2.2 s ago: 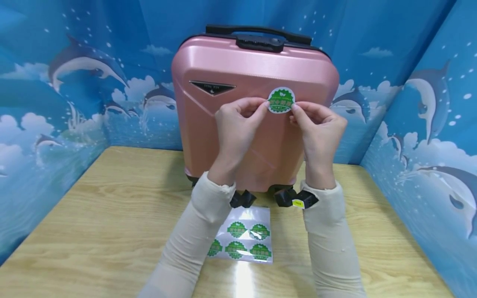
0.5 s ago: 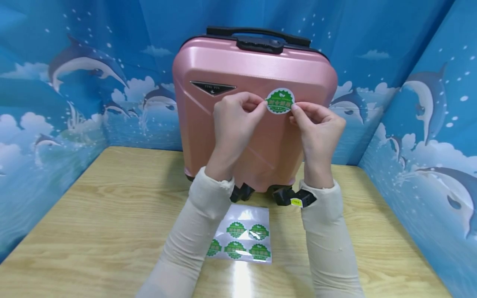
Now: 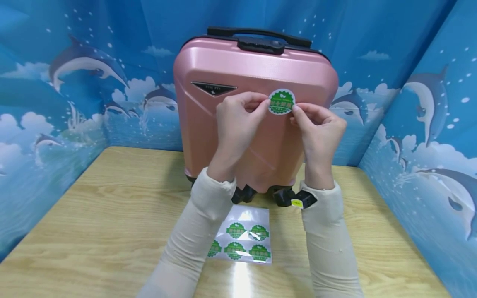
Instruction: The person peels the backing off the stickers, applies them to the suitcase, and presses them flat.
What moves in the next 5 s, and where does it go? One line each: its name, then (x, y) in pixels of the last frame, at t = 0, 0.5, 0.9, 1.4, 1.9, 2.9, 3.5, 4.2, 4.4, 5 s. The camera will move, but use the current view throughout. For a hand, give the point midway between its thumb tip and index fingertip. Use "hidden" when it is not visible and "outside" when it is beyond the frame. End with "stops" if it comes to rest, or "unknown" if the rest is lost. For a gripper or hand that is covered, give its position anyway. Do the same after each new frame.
left hand: (270, 98) (278, 98) (284, 98) (288, 96) (292, 98) (279, 107) (256, 129) (227, 167) (222, 174) (217, 197)
right hand: (295, 102) (294, 102) (295, 102) (295, 103) (296, 104) (290, 133) (271, 169) (263, 194) (260, 197) (248, 208)

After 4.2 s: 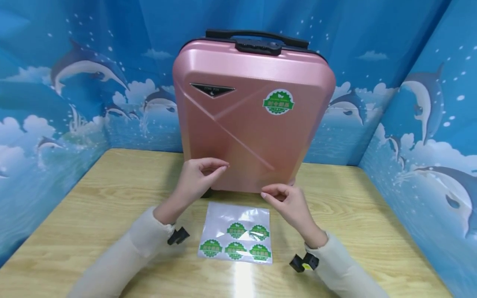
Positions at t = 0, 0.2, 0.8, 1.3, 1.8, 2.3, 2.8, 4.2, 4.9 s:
left hand: (226, 167) (222, 175) (216, 198) (215, 206) (214, 211) (219, 217) (223, 225) (227, 224) (229, 226)
right hand: (262, 194) (260, 197) (248, 209) (238, 224) (236, 233) (236, 234) (235, 233) (236, 228) (236, 228)

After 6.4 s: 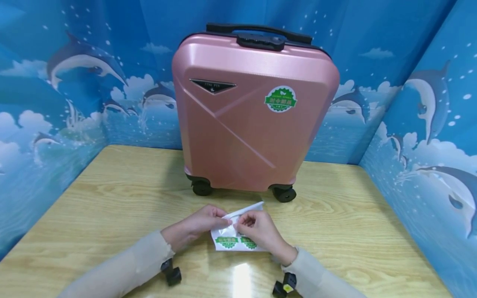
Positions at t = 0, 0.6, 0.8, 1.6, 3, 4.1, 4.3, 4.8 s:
left hand: (230, 226) (230, 228) (230, 227) (228, 227) (223, 222) (219, 216) (217, 217) (215, 215)
right hand: (236, 227) (236, 228) (236, 228) (236, 229) (242, 228) (247, 227) (248, 227) (251, 227)

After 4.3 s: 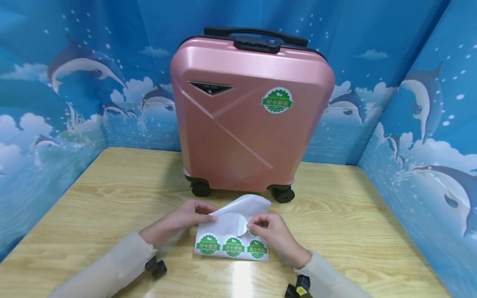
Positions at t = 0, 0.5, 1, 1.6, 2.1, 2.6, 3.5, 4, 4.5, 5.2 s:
round green and white sticker: (242, 225) (244, 225) (250, 224) (250, 219) (248, 212) (250, 204) (249, 194) (249, 191) (251, 188) (254, 186)
white sticker backing sheet: (234, 229) (232, 229) (232, 228) (243, 244) stops
left hand: (216, 217) (214, 215) (211, 214) (211, 212) (223, 207) (228, 203) (244, 195) (247, 193) (250, 192) (251, 192)
right hand: (247, 227) (250, 227) (256, 226) (260, 222) (258, 214) (261, 207) (257, 198) (255, 196) (252, 197) (250, 197)

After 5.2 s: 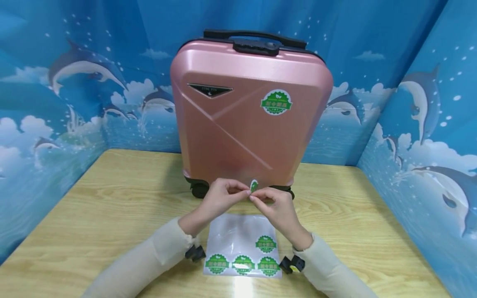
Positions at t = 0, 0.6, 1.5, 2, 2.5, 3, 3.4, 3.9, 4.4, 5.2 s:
round green and white sticker: (254, 187) (259, 191) (253, 189) (251, 180) (252, 172) (255, 168) (256, 164) (257, 159) (261, 151) (265, 139)
left hand: (251, 193) (252, 195) (245, 188) (242, 179) (243, 172) (246, 167) (246, 163) (246, 158) (249, 151) (253, 139)
right hand: (250, 198) (252, 200) (260, 195) (264, 183) (265, 177) (266, 172) (267, 168) (269, 164) (273, 155) (278, 142)

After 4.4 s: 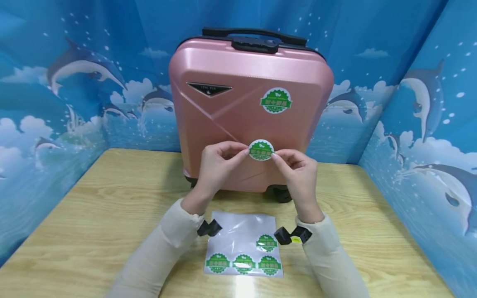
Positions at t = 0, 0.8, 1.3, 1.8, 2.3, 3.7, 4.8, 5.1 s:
round green and white sticker: (261, 150) (265, 138) (269, 132) (269, 129) stops
left hand: (248, 150) (253, 138) (256, 132) (258, 130) (259, 129) (257, 127) stops
right hand: (273, 154) (278, 141) (280, 135) (281, 133) (281, 132) stops

